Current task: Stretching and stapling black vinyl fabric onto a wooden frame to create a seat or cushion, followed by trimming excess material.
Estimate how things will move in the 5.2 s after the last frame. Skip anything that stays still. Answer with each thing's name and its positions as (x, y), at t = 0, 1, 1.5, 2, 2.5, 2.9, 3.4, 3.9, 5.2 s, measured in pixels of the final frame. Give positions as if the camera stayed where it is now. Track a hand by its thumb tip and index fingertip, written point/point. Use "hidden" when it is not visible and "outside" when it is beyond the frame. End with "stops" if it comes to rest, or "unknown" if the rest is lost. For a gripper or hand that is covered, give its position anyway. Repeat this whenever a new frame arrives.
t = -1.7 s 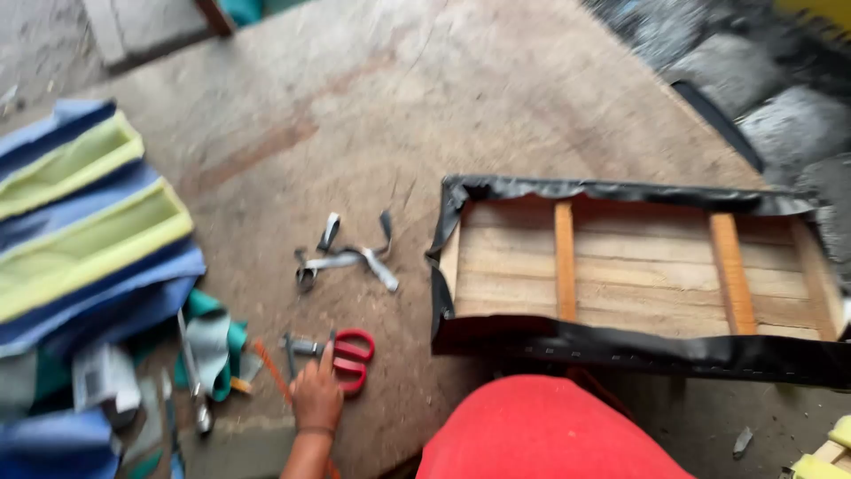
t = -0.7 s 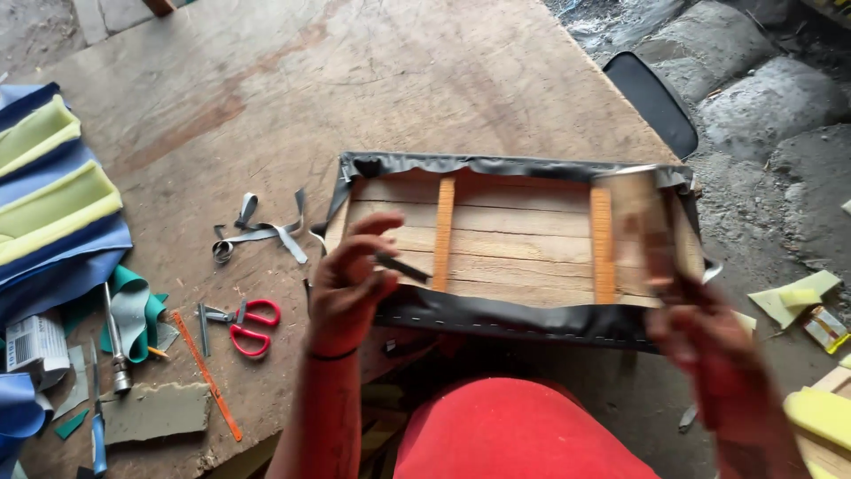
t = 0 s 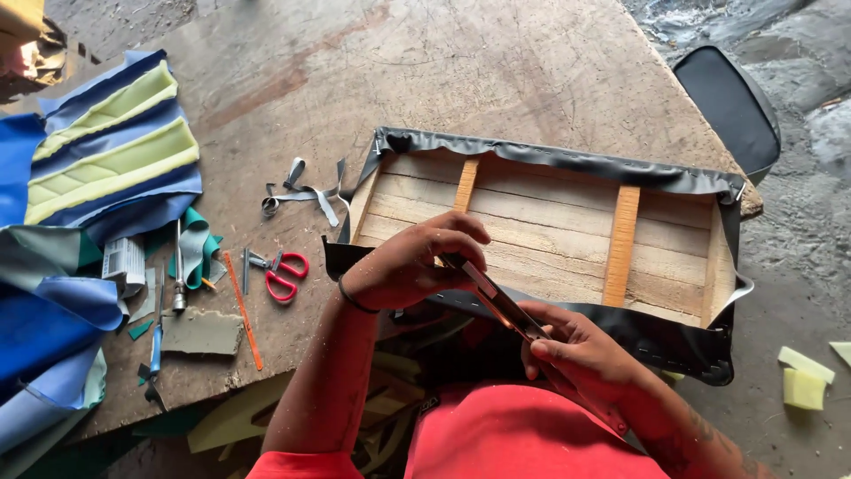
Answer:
metal staple gun with orange handle: (512, 317) (283, 344) (270, 363) (301, 346) (300, 306) (302, 315) (302, 315) (311, 308) (321, 308)
left hand: (476, 280)/(486, 267) (293, 335)/(303, 310) (284, 347)/(303, 338) (303, 366)/(337, 336) (330, 304)/(307, 289) (348, 268)/(348, 268) (353, 281)/(336, 266) (325, 319)/(297, 304) (328, 325)/(319, 326)
right hand: (533, 347)/(506, 309) (328, 458)/(322, 442) outside/(287, 457) (318, 410)/(334, 362) (356, 271)/(367, 246) (350, 278)/(359, 268) (354, 272)/(376, 280) (360, 274)/(377, 282) (349, 277)/(368, 285)

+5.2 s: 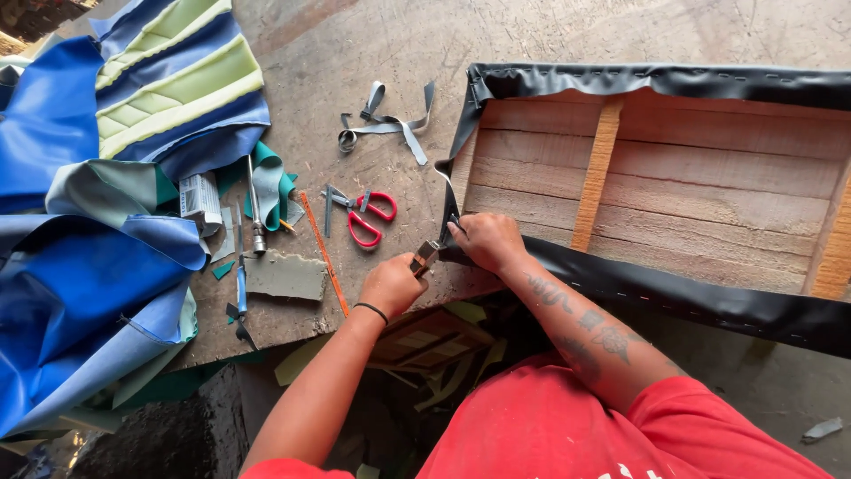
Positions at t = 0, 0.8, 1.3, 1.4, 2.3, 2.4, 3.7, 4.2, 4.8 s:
wooden seat frame covered in black vinyl: (691, 200) (699, 203) (706, 199) (712, 204) (686, 93) (691, 86) (696, 79) (702, 66) (695, 66)
metal staple gun with orange handle: (423, 261) (437, 278) (408, 273) (382, 271) (384, 286) stops
left hand: (428, 279)/(416, 279) (439, 304)/(436, 297) (424, 288)/(416, 288) (400, 281)/(393, 284) (538, 263)/(513, 243) (588, 280)/(563, 258) (591, 270)/(597, 256) (595, 266)/(587, 262) (600, 239)/(590, 239)
right hand: (450, 226)/(468, 236) (447, 222)/(466, 232) (454, 216)/(471, 225) (457, 213)/(471, 214) outside outside (646, 287)/(639, 281) (640, 284)/(630, 277) (645, 269)/(635, 260)

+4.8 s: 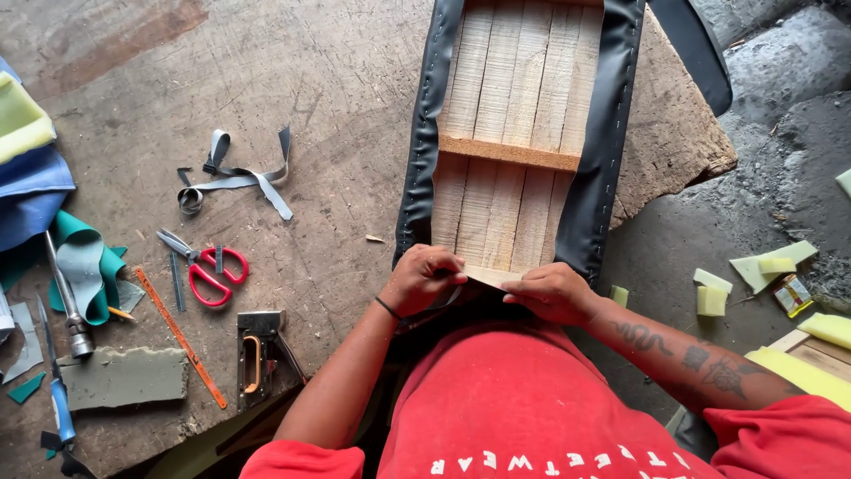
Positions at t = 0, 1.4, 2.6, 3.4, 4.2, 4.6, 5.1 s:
wooden seat frame covered in black vinyl: (516, 117) (507, 89) (529, 67) stops
metal staple gun with orange handle: (259, 357) (259, 357) (267, 328) (458, 262) (477, 264) (483, 265) (498, 275)
left hand: (468, 274)/(460, 275) (466, 188)/(457, 194) (297, 339)/(278, 344) (469, 287)/(453, 281) (475, 292)/(465, 293) (484, 293)/(472, 292) (497, 306)/(484, 296)
right hand: (509, 295)/(500, 288) (476, 204)/(501, 223) (467, 221)/(489, 232) (464, 226)/(477, 234) (465, 220)/(475, 232) stops

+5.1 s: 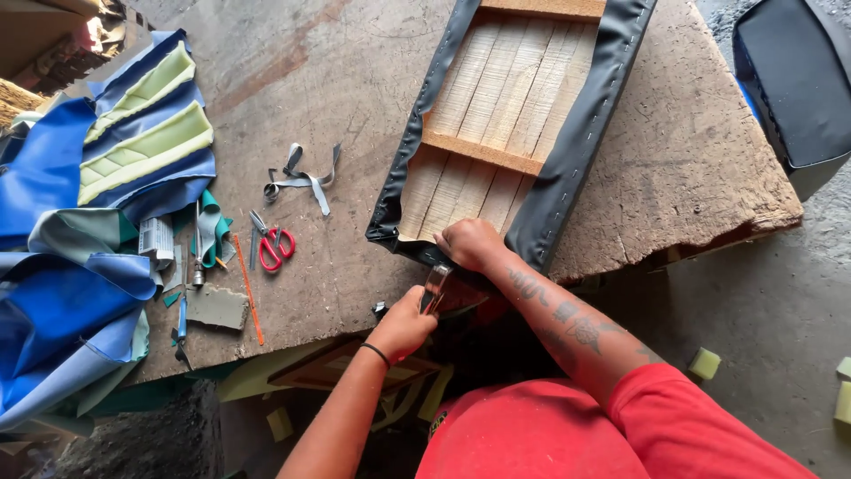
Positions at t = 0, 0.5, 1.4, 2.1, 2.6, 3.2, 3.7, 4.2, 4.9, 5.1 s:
wooden seat frame covered in black vinyl: (508, 109) (505, 111) (485, 124) (474, 121) (472, 128) (477, 125) (477, 130) (476, 123) stops
metal staple gun with orange handle: (433, 291) (412, 302) (341, 300) stops
left hand: (435, 319)/(433, 309) (423, 317)/(416, 319) (474, 285)/(475, 277) (473, 262)/(473, 263) (471, 272)/(469, 270) (473, 279)/(475, 272) (475, 279)/(475, 273) (475, 277)/(472, 272) (471, 269)/(468, 267) (472, 267)/(470, 266)
right hand: (434, 238)/(450, 246) (434, 240)/(449, 247) (481, 297)/(480, 280) (476, 266)/(482, 272) (479, 290)/(483, 280) (475, 277)/(490, 284) (478, 289)/(487, 280) (471, 290)/(486, 282) (474, 288)/(484, 279) (475, 276)/(487, 278)

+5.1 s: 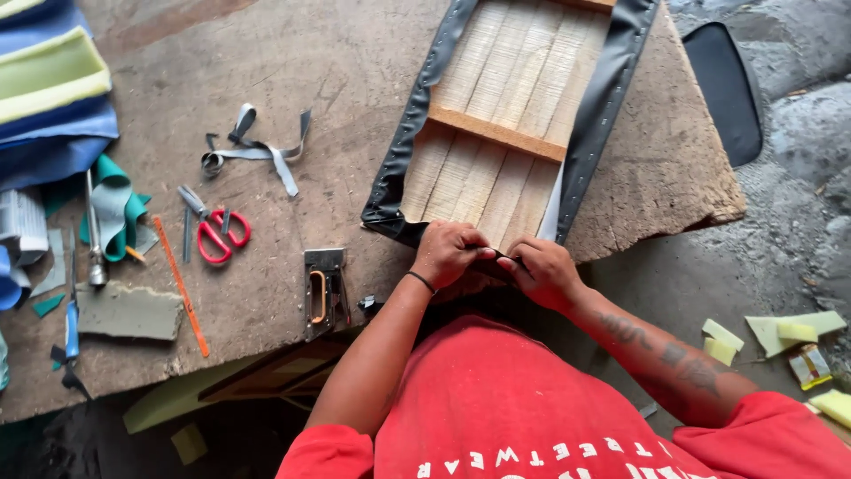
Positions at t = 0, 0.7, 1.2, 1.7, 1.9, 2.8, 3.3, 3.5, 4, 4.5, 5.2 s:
wooden seat frame covered in black vinyl: (513, 96) (519, 94) (521, 94) (524, 94) (529, 87) (534, 90) (529, 98) (530, 97) (531, 95) (535, 109) (534, 108)
metal staple gun with orange handle: (324, 290) (324, 290) (324, 290) (324, 290) (324, 290) (437, 288) (480, 287) (495, 292) (506, 292) (514, 300) (513, 291)
left hand: (494, 252)/(489, 250) (490, 250)/(486, 247) (489, 244)/(486, 243) (488, 244)/(484, 244) (475, 237)/(462, 232) (445, 314)/(439, 308) (476, 309)/(465, 308) (489, 314)/(475, 313) (499, 318)/(486, 319) (504, 322)/(489, 319) (499, 317)/(485, 315)
right hand: (500, 261)/(513, 263) (505, 281)/(521, 270) (509, 265)/(516, 259) (492, 258)/(512, 256) (492, 250)/(510, 253) (492, 247)/(507, 252) (486, 248)/(498, 251) stops

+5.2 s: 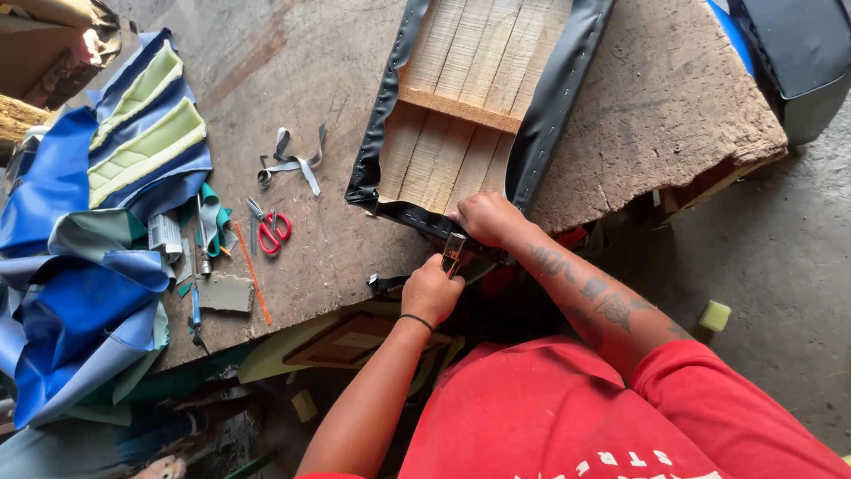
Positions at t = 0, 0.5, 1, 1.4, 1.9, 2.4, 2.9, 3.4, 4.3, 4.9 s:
wooden seat frame covered in black vinyl: (476, 77) (477, 80) (470, 70) (446, 78) (439, 82) (434, 78) (425, 72) (448, 58) (478, 43) (492, 44)
metal staple gun with orange handle: (452, 254) (459, 263) (382, 294) (315, 276) (291, 271) (291, 271) (291, 271) (291, 271) (335, 286) (363, 270)
left hand: (456, 281)/(448, 281) (464, 284)/(455, 285) (402, 307)/(398, 309) (343, 283)/(334, 279) (397, 221)/(401, 199) (402, 202)/(399, 199) (393, 200)/(390, 184) (388, 200)/(374, 187) (340, 274)/(338, 282) (380, 282)/(382, 265)
right hand: (450, 217)/(468, 220) (451, 215)/(469, 220) (456, 211)/(479, 215) (408, 224)/(423, 202) (397, 210)/(394, 213) (384, 219)/(398, 206) (384, 209)/(404, 210) (386, 202)/(410, 202) (389, 205)/(405, 200) (389, 200)/(402, 201)

